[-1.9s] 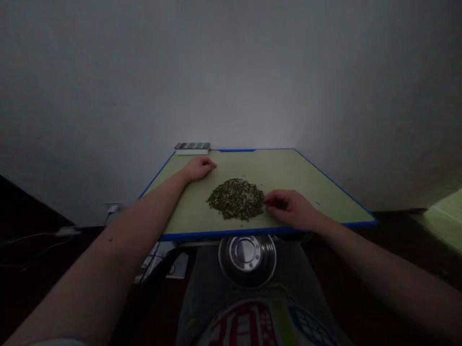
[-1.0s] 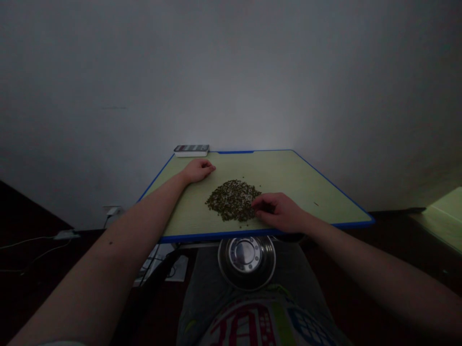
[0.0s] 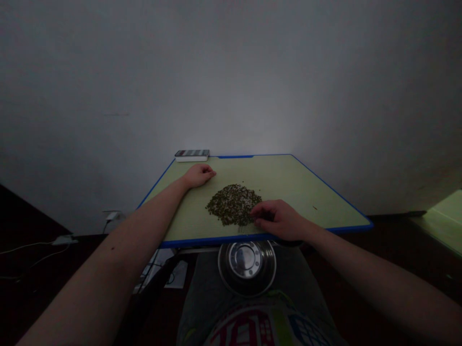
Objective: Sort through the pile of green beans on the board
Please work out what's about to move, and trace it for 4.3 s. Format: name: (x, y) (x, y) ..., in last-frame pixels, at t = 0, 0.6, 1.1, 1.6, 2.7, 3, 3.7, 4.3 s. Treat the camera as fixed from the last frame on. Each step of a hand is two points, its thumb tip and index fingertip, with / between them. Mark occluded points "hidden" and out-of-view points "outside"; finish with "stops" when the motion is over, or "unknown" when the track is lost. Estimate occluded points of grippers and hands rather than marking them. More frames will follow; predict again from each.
clear plastic scraper: (248, 222) (253, 225) (264, 216) (266, 175) (253, 219) (259, 211) (240, 176) (260, 184)
right hand: (258, 222)/(251, 218) (264, 226)/(258, 222) (269, 214)/(264, 210) (270, 176)/(271, 174) (263, 220)/(254, 218) (266, 212)/(258, 209) (246, 174)/(238, 172) (268, 184)/(259, 182)

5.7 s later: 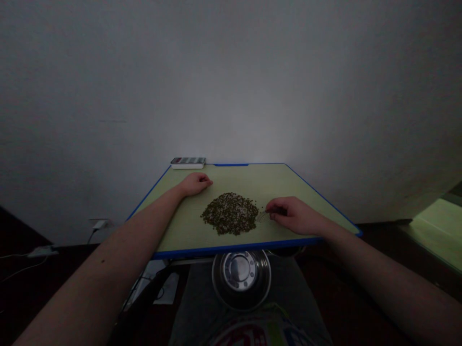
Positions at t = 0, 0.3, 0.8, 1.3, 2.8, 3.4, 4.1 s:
clear plastic scraper: (266, 215) (261, 217) (260, 221) (258, 221) (247, 231) stops
left hand: (212, 183)/(208, 186) (212, 183)/(208, 186) (212, 183)/(208, 187) (212, 183)/(208, 187) (201, 179)/(196, 186) stops
right hand: (273, 217)/(267, 215) (269, 217)/(260, 215) (269, 220)/(260, 218) (267, 220)/(257, 218) (257, 230)/(245, 227) stops

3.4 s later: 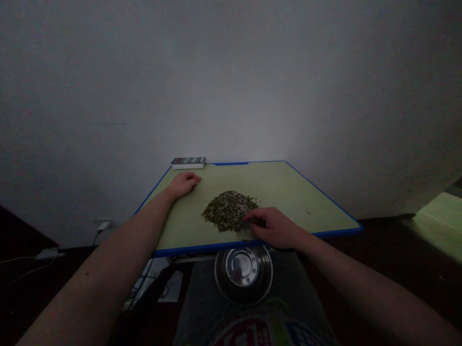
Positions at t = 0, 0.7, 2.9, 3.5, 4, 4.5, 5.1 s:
clear plastic scraper: (246, 227) (246, 229) hidden hidden hidden (294, 226) (261, 206)
stainless steel bowl: (243, 274) (243, 274) hidden (244, 284) stops

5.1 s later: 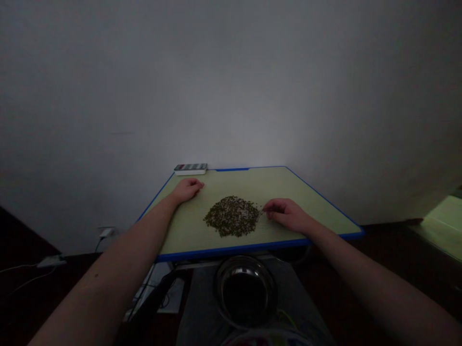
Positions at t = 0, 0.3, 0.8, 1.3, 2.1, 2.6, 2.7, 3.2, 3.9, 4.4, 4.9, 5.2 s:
clear plastic scraper: (263, 211) (262, 216) (260, 218) (257, 221) (255, 227) (251, 229) (251, 229) (254, 223) (271, 190) (265, 193) (233, 248) (230, 243)
right hand: (270, 216)/(264, 213) (269, 218)/(262, 214) (268, 219)/(259, 216) (266, 221)/(255, 217) (266, 229)/(252, 223) (261, 232)/(247, 226) (261, 232)/(247, 226) (259, 227)/(251, 219) (273, 193)/(273, 187) (269, 195)/(269, 194) (249, 255)/(238, 246) (244, 257)/(237, 249)

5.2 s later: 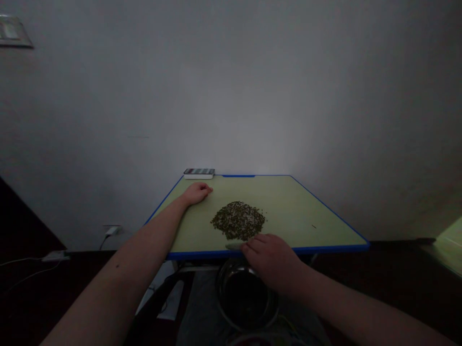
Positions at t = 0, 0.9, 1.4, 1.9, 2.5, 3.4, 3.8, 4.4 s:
clear plastic scraper: (236, 246) (238, 228) (243, 219) (271, 221) (271, 225) (261, 227) (257, 227) (252, 226)
right hand: (250, 261)/(243, 253) (250, 236)/(246, 236) (255, 222)/(253, 225) (281, 222)/(275, 225) (278, 225)/(272, 228) (270, 228)/(266, 231) (266, 229)/(261, 232) (262, 228)/(257, 231)

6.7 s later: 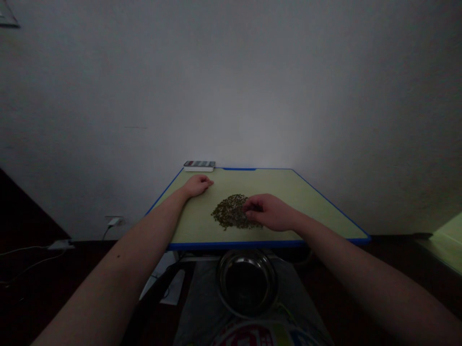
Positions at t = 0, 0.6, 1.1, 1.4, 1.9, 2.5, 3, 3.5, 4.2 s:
clear plastic scraper: (245, 217) (241, 222) (232, 221) (228, 222) (197, 233) (220, 241) (246, 211) (278, 199) (270, 198)
pile of green beans: (235, 211) (232, 212) (230, 211) (229, 211) (243, 205) stops
right hand: (249, 217)/(244, 216) (248, 220)/(242, 220) (240, 218)/(233, 218) (236, 221)/(229, 221) (206, 227)/(196, 233) (228, 236)/(218, 240) (251, 210)/(245, 206) (283, 203)/(284, 196) (277, 202)/(269, 194)

